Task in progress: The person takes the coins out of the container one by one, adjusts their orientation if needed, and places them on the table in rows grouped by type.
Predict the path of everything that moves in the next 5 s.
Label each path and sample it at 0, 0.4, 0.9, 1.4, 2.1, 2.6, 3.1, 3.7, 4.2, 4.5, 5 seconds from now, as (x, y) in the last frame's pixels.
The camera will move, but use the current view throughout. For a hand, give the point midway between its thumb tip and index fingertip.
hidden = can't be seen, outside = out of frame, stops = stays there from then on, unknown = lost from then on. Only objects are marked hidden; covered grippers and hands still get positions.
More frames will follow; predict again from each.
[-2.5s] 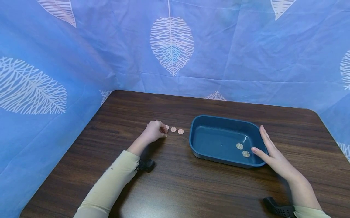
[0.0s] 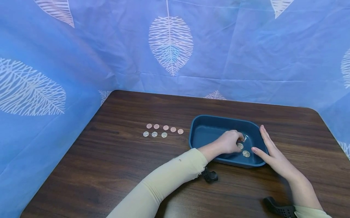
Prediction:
silver coin: (240, 146) (240, 147) (239, 150) (238, 151) (240, 149) (245, 145) (230, 132) (191, 124) (174, 131) (172, 135) (173, 136)
left hand: (248, 145) (244, 148) (243, 149) (242, 153) (246, 150) (253, 142) (236, 130) (197, 122) (180, 129) (178, 133) (178, 135)

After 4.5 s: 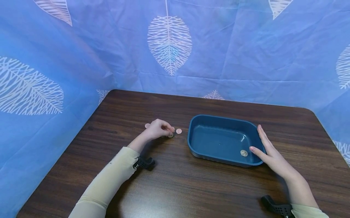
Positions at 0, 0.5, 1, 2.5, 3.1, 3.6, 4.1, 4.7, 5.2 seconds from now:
left hand: (177, 133) (177, 134) (177, 135) (240, 132) (257, 143) (253, 145) (250, 152) (249, 154) (248, 157)

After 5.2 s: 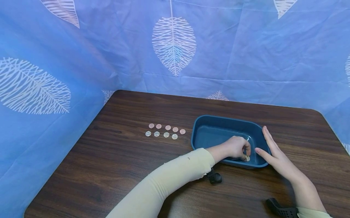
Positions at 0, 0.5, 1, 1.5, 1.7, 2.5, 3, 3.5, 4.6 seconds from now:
silver coin: (247, 158) (246, 158) (245, 158) (244, 158) (243, 156) (247, 149) (223, 143) (204, 136) (182, 138)
left hand: (252, 159) (250, 157) (250, 158) (249, 157) (247, 154) (253, 147) (230, 140) (209, 133) (187, 135)

